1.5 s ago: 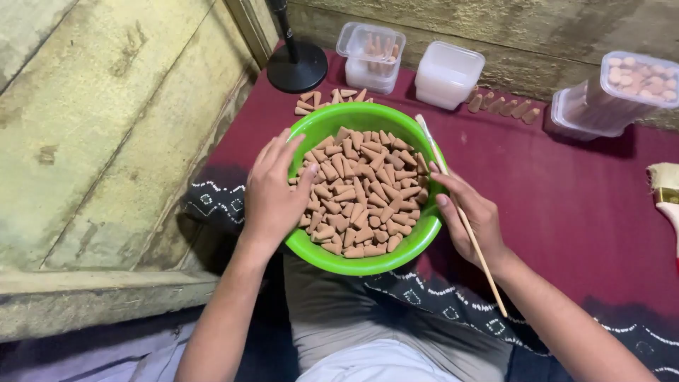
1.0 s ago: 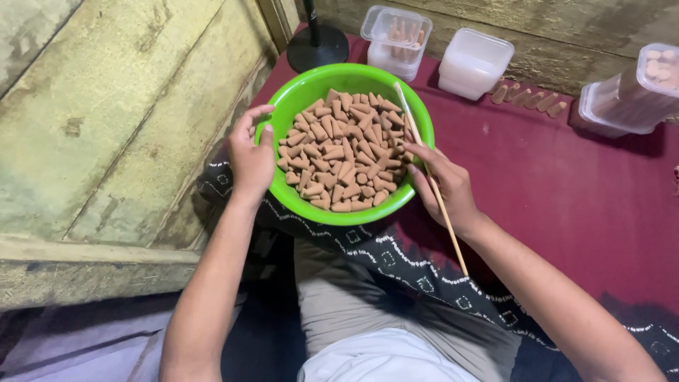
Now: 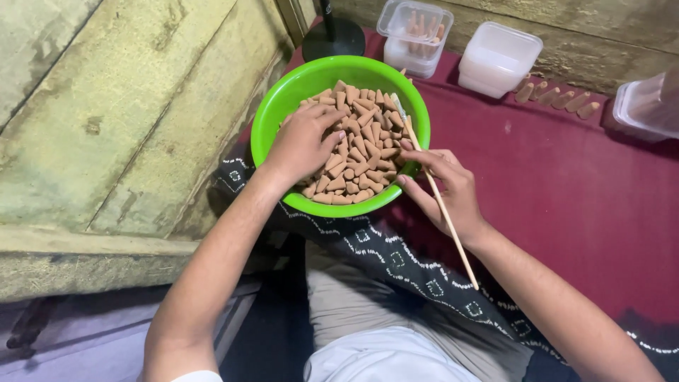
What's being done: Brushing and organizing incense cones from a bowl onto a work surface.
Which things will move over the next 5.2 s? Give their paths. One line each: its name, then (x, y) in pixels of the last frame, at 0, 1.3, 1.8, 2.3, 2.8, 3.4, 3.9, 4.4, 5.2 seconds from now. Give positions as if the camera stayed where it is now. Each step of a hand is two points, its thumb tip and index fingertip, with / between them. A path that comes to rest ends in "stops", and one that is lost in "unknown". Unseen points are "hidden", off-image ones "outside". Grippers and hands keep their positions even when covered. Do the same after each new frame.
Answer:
green plastic bowl of incense cones: (341, 137) (334, 134) (334, 134) (334, 134) (334, 134) (334, 134) (335, 140) (373, 169) (554, 186)
thin wooden paintbrush: (435, 191) (618, 158) (604, 192) (601, 169) (597, 203) (595, 196) (511, 216) (563, 240) (585, 237)
tan incense cone: hidden (475, 162) (481, 161) (480, 157) (478, 158) (476, 167) (267, 121) (289, 154) (454, 154)
left hand: (340, 137)/(345, 117) (471, 170)/(477, 158) (484, 169)/(473, 165) (479, 162)/(473, 162) (476, 169)/(471, 160) (472, 174)/(467, 167) (265, 127)/(261, 134) (281, 164)/(289, 169) (454, 161)/(445, 169)
right hand: (396, 176)/(398, 152) (597, 148)/(576, 153) (531, 173)/(552, 166) (537, 166)/(555, 167) (514, 172)/(515, 171) (530, 165)/(508, 171) (467, 163)/(457, 154) (477, 172)/(483, 173) (651, 223)/(662, 199)

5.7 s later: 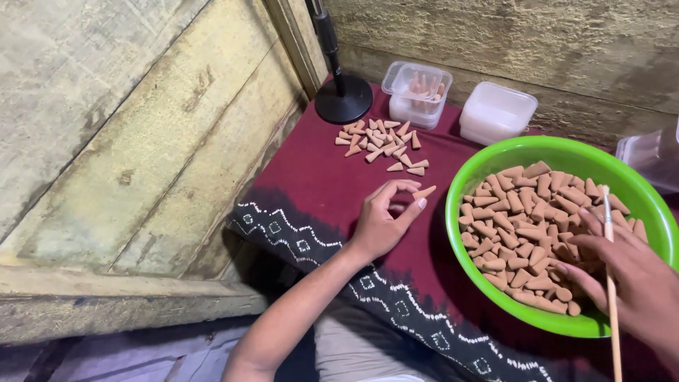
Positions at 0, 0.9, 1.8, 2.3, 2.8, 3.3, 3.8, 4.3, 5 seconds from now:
thin wooden paintbrush: (612, 289) (583, 272) (571, 265) (535, 254) (511, 255) (506, 253) (465, 258) (443, 258) (453, 252)
tan incense cone: (424, 193) (406, 201) (410, 202) (410, 202) (411, 203) (409, 205) (409, 221) (404, 231) (373, 215)
tan incense cone: hidden hidden hidden hidden hidden hidden (432, 220) (415, 217) hidden
left hand: (421, 201)/(417, 194) (404, 208)/(398, 200) (407, 210)/(404, 200) (409, 210)/(405, 199) (410, 211)/(406, 199) (407, 213)/(402, 201) (409, 225)/(405, 216) (411, 239)/(403, 228) (381, 221)/(377, 208)
right hand: (563, 277)/(572, 243) (551, 249)/(573, 247) (556, 252)/(562, 236) (533, 232)/(536, 224) (499, 224)/(499, 223) (484, 231)/(503, 223) (436, 227)/(460, 230) (417, 228)/(437, 224) (439, 222)/(445, 213)

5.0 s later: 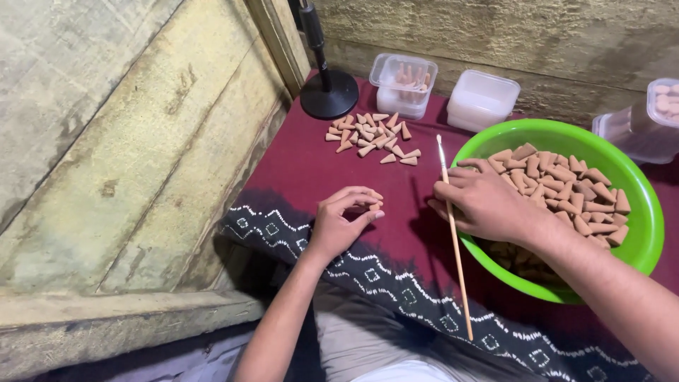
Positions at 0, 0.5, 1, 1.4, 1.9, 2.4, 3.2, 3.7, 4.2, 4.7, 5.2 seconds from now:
green plastic bowl of incense cones: (556, 211) (591, 228) (661, 234) (590, 237) stops
thin wooden paintbrush: (454, 237) (497, 292) (571, 315) (533, 248) (494, 201) (483, 210) (480, 213) (479, 214) (481, 213) stops
left hand: (384, 213)/(379, 200) (377, 207)/(373, 199) (367, 209)/(358, 204) (384, 227)/(372, 216) (377, 218)/(373, 212) (376, 211)/(374, 211) stops
right hand: (438, 209)/(444, 200) (479, 261)/(484, 264) (548, 277)/(567, 281) (466, 206)/(434, 218) (427, 200)/(428, 190) (416, 214)/(420, 212) (418, 202)/(423, 206) (416, 210)/(422, 213) (415, 209)/(421, 213) (417, 203)/(423, 207) (417, 202)/(422, 206)

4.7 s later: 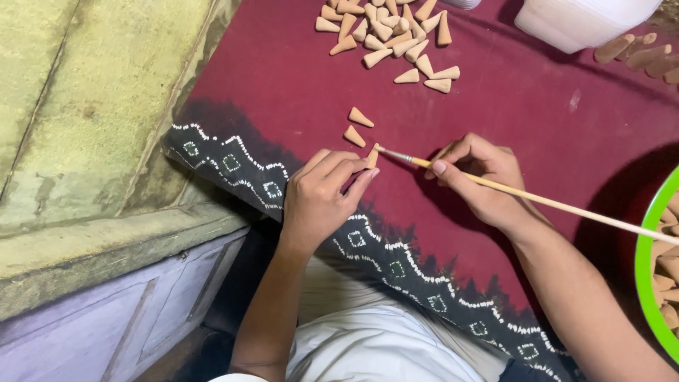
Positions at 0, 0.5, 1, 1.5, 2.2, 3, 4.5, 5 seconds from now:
thin wooden paintbrush: (527, 195) (528, 199) (528, 204) (529, 197) (527, 211) (518, 208) (529, 206) (527, 209)
right hand: (432, 164)/(439, 169) (432, 161)/(438, 167) (425, 174)/(434, 179) (434, 166)/(441, 174) (423, 176)/(424, 177) (428, 172)/(429, 167) (433, 161)/(435, 166) (430, 164)/(432, 169)

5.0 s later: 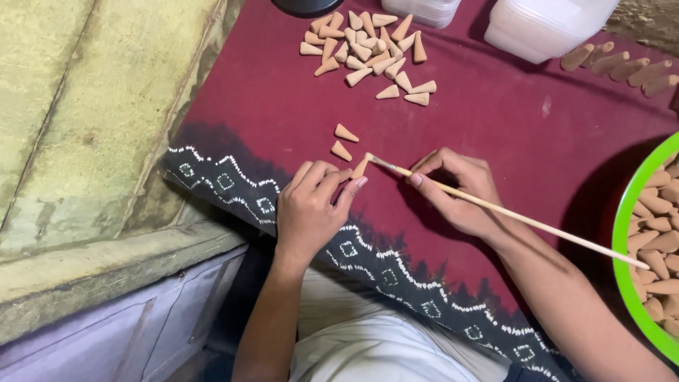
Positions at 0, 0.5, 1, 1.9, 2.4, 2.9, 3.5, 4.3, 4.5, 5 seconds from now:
left hand: (363, 179)/(350, 177) (364, 181)/(353, 171) (357, 176)/(350, 173) (361, 185)/(352, 182) (361, 191)/(349, 185) stops
right hand: (414, 174)/(416, 179) (409, 183)/(414, 189) (410, 183)/(414, 187) (413, 187)/(417, 191) (416, 176)/(418, 180) (416, 178)/(418, 181) (415, 183)/(416, 186) (405, 196)/(405, 196) (412, 187)/(412, 187) (415, 184)/(414, 187)

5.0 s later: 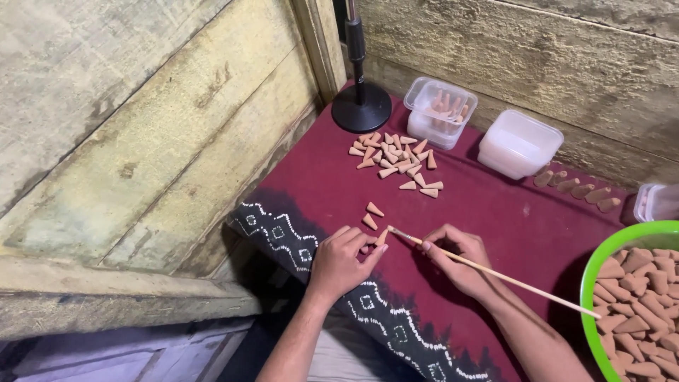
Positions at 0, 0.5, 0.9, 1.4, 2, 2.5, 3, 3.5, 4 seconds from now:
tan incense cone: (382, 237) (381, 237) (381, 238) (381, 237) (380, 237) (381, 237) (400, 210) (399, 176) (399, 176)
left hand: (383, 249)/(375, 245) (384, 248)/(377, 243) (384, 247)/(377, 242) (383, 246)/(377, 241) (383, 245)/(375, 242) (382, 245)/(376, 243) (394, 217)/(397, 206) (368, 209)/(380, 195) (383, 226)/(378, 209)
right hand: (426, 247)/(425, 250) (419, 251)/(420, 251) (425, 244)/(425, 243) (420, 247)/(420, 248) (421, 248)/(423, 251) (428, 241)/(427, 241) (445, 228)/(444, 228) (444, 227)/(444, 225) (438, 231)/(438, 227)

